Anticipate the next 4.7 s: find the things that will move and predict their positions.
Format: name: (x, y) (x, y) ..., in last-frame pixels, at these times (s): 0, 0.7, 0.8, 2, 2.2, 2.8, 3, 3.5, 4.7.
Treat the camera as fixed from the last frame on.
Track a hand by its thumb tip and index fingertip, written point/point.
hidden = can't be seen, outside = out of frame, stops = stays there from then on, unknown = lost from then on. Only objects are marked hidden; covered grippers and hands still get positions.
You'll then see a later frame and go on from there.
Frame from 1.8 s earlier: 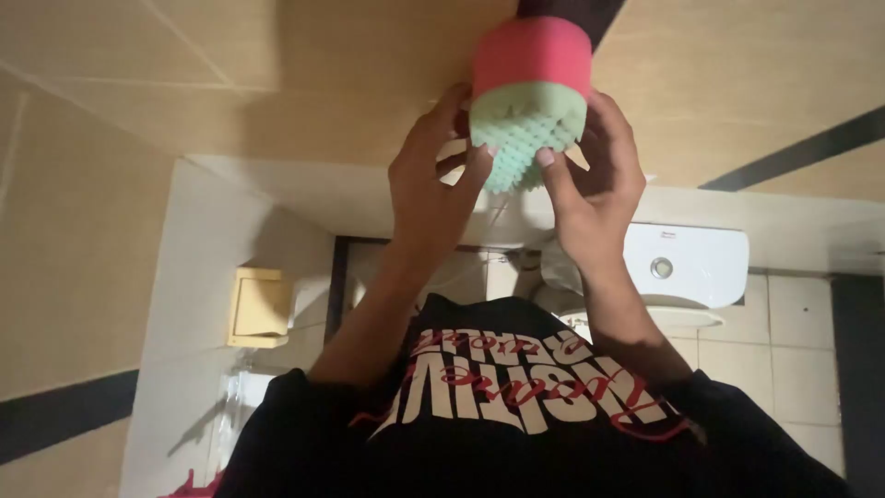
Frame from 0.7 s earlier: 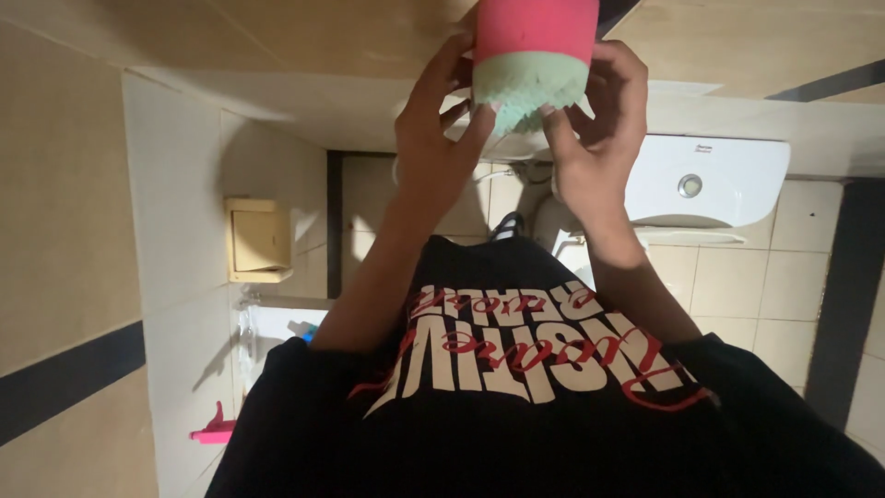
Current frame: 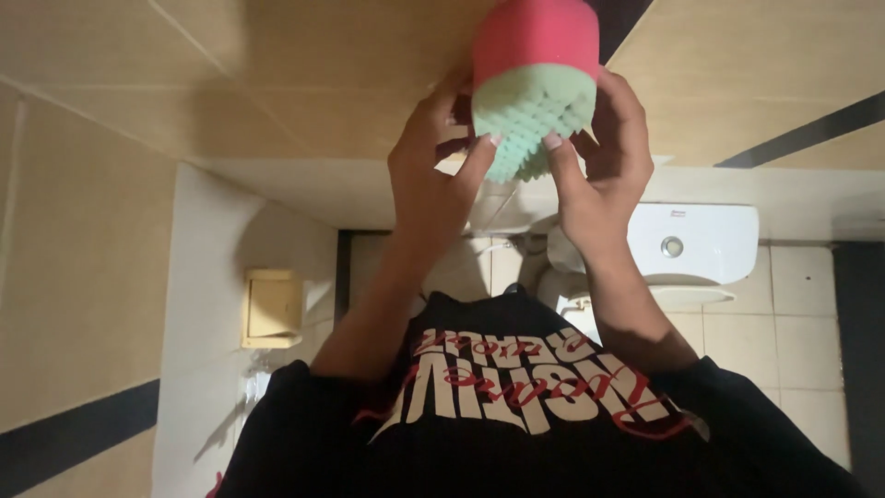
pink and green sponge: (534, 83) (646, 81) (654, 78) (651, 112) (640, 106) (521, 104) (488, 109) (474, 129) (512, 107)
left hand: (492, 136)/(464, 68) (591, 128)/(584, 59) (604, 129)/(591, 57) (591, 152)/(565, 104) (577, 149)/(547, 99) (456, 147)/(424, 99) (428, 146)/(387, 99) (419, 161)/(389, 120) (452, 146)/(419, 98)
right hand: (551, 135)/(595, 78) (647, 141)/(713, 84) (645, 150)/(718, 87) (702, 154)/(768, 115) (683, 148)/(745, 116) (576, 139)/(615, 98) (543, 141)/(576, 96) (523, 160)/(548, 127) (569, 143)/(605, 104)

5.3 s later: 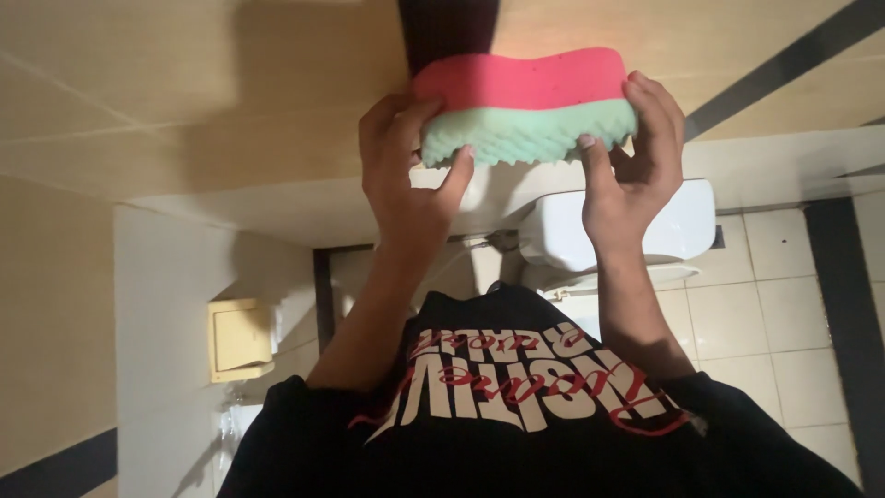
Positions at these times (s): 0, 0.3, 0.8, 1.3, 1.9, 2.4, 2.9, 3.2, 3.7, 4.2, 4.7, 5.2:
pink and green sponge: (524, 107) (573, 106) (587, 106) (498, 113) (398, 121) (396, 138) (403, 157) (394, 149) (363, 124) (309, 112) (285, 115) (420, 103)
left hand: (468, 148)/(436, 106) (519, 148)/(496, 103) (530, 149)/(514, 107) (436, 152)/(410, 113) (352, 168)/(310, 122) (360, 168)/(323, 139) (368, 185)/(334, 157) (362, 176)/(328, 149) (322, 156)/(271, 125) (275, 154)/(206, 117) (248, 153)/(187, 125) (371, 138)/(324, 100)
right hand: (587, 135)/(621, 93) (627, 138)/(674, 88) (641, 139)/(677, 91) (558, 141)/(581, 95) (476, 144)/(471, 101) (445, 160)/(453, 122) (448, 176)/(452, 147) (439, 167)/(444, 134) (423, 143)/(436, 103) (373, 131)/(380, 79) (351, 133)/(353, 85) (485, 125)/(505, 74)

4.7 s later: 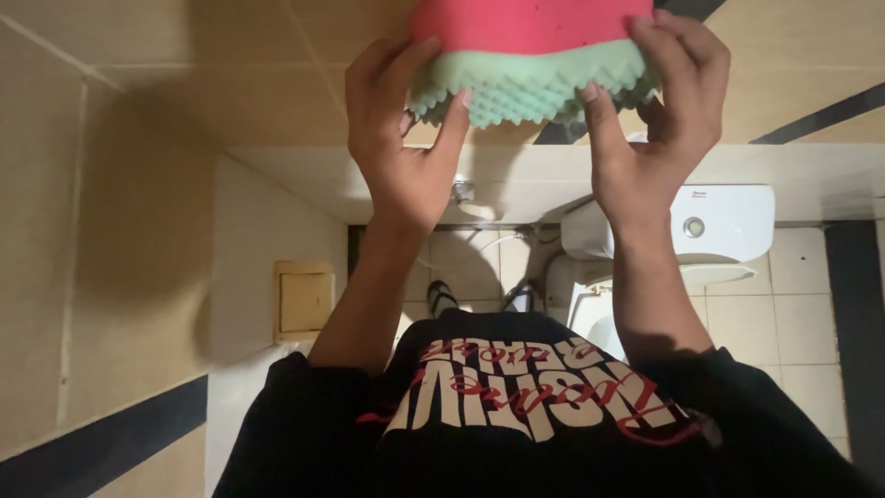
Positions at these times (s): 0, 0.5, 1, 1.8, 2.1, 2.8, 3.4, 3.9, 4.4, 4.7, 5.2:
pink and green sponge: (532, 54) (660, 56) (815, 62) (854, 70) (809, 68) (716, 78) (643, 119) (679, 100) (757, 67) (761, 69) (667, 68)
left hand: (464, 93)/(436, 53) (584, 90)/(577, 42) (728, 93)/(752, 41) (781, 98)/(805, 50) (723, 95)/(750, 49) (629, 115)/(630, 68) (587, 143)/(585, 114) (612, 128)/(605, 93) (672, 97)/(674, 54) (679, 98)/(682, 57) (574, 103)/(569, 60)
right hand: (587, 80)/(629, 26) (708, 87)/(771, 31) (841, 95)/outside (880, 103)/outside (833, 99)/outside (757, 104)/(820, 54) (677, 148)/(712, 112) (712, 129)/(763, 85) (790, 97)/(864, 55) (794, 99)/(876, 48) (708, 97)/(766, 51)

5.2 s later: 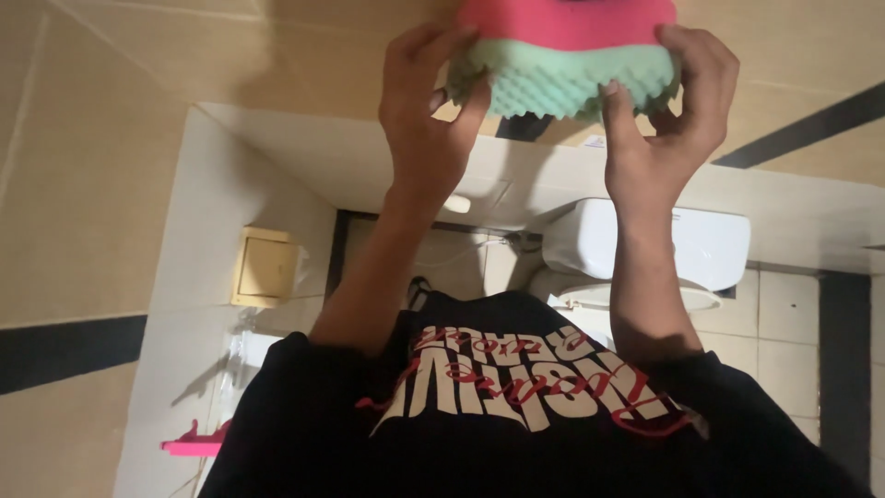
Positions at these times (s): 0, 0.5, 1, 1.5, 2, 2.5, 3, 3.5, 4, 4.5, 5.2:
pink and green sponge: (566, 51) (487, 46) (460, 79) (452, 102) (466, 73) (507, 48) (605, 62) (701, 75) (684, 105) (651, 126) (694, 96)
left hand: (485, 80)/(470, 31) (413, 77)/(393, 30) (410, 100)/(388, 59) (410, 123)/(392, 85) (415, 91)/(391, 50) (445, 76)/(430, 29) (540, 83)/(538, 32) (626, 99)/(634, 50) (616, 122)/(623, 84) (597, 142)/(601, 108) (628, 119)/(631, 77)
right hand: (611, 88)/(653, 43) (527, 74)/(558, 33) (499, 104)/(523, 65) (489, 128)/(506, 91) (512, 104)/(528, 66) (556, 85)/(589, 35) (649, 98)/(688, 61) (742, 112)/(801, 67) (719, 137)/(768, 100) (682, 157)/(720, 129) (732, 132)/(779, 94)

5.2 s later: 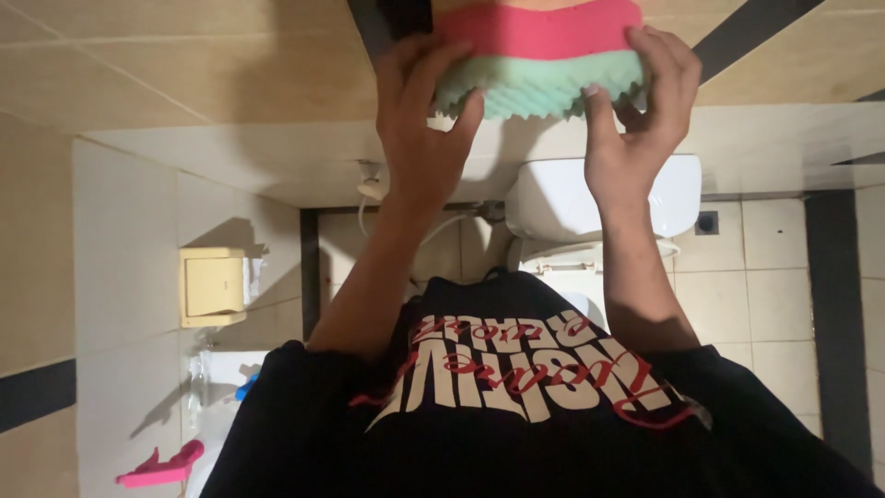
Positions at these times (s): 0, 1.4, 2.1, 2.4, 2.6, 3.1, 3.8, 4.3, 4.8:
pink and green sponge: (539, 58) (412, 63) (426, 96) (430, 86) (431, 71) (437, 39) (475, 42) (480, 58) (478, 80)
left hand: (480, 94)/(462, 50) (358, 98)/(325, 56) (380, 122)/(357, 90) (383, 110)/(351, 80) (377, 98)/(347, 63) (371, 71)/(334, 28) (411, 78)/(381, 31) (427, 91)/(402, 48) (427, 109)/(405, 72)
right hand: (596, 90)/(624, 43) (470, 89)/(480, 40) (470, 115)/(483, 79) (481, 105)/(499, 68) (488, 94)/(506, 56) (495, 67)/(522, 21) (535, 71)/(567, 25) (541, 87)/(561, 33) (527, 108)/(541, 70)

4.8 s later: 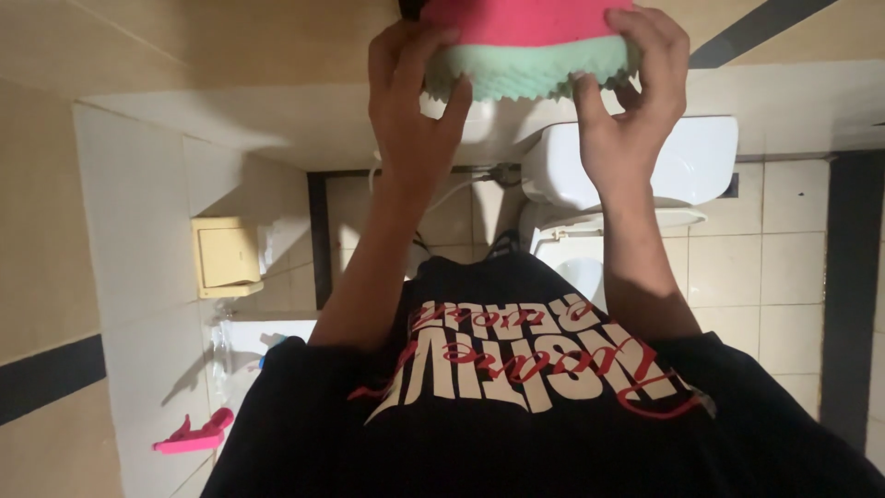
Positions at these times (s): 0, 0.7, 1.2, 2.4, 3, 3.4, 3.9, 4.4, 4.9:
pink and green sponge: (530, 43) (525, 55) (593, 55) (525, 54) (466, 51) (477, 50) (548, 51) (582, 55) (568, 67)
left hand: (468, 77)/(449, 35) (469, 89)/(453, 49) (531, 87)/(528, 45) (469, 88)/(458, 43) (418, 82)/(394, 37) (438, 85)/(418, 34) (499, 83)/(500, 39) (533, 86)/(542, 44) (525, 98)/(531, 58)
right hand: (581, 75)/(605, 31) (575, 86)/(594, 42) (640, 89)/(669, 41) (573, 85)/(577, 43) (517, 82)/(516, 34) (529, 85)/(518, 38) (598, 84)/(595, 36) (630, 87)/(632, 44) (614, 93)/(613, 57)

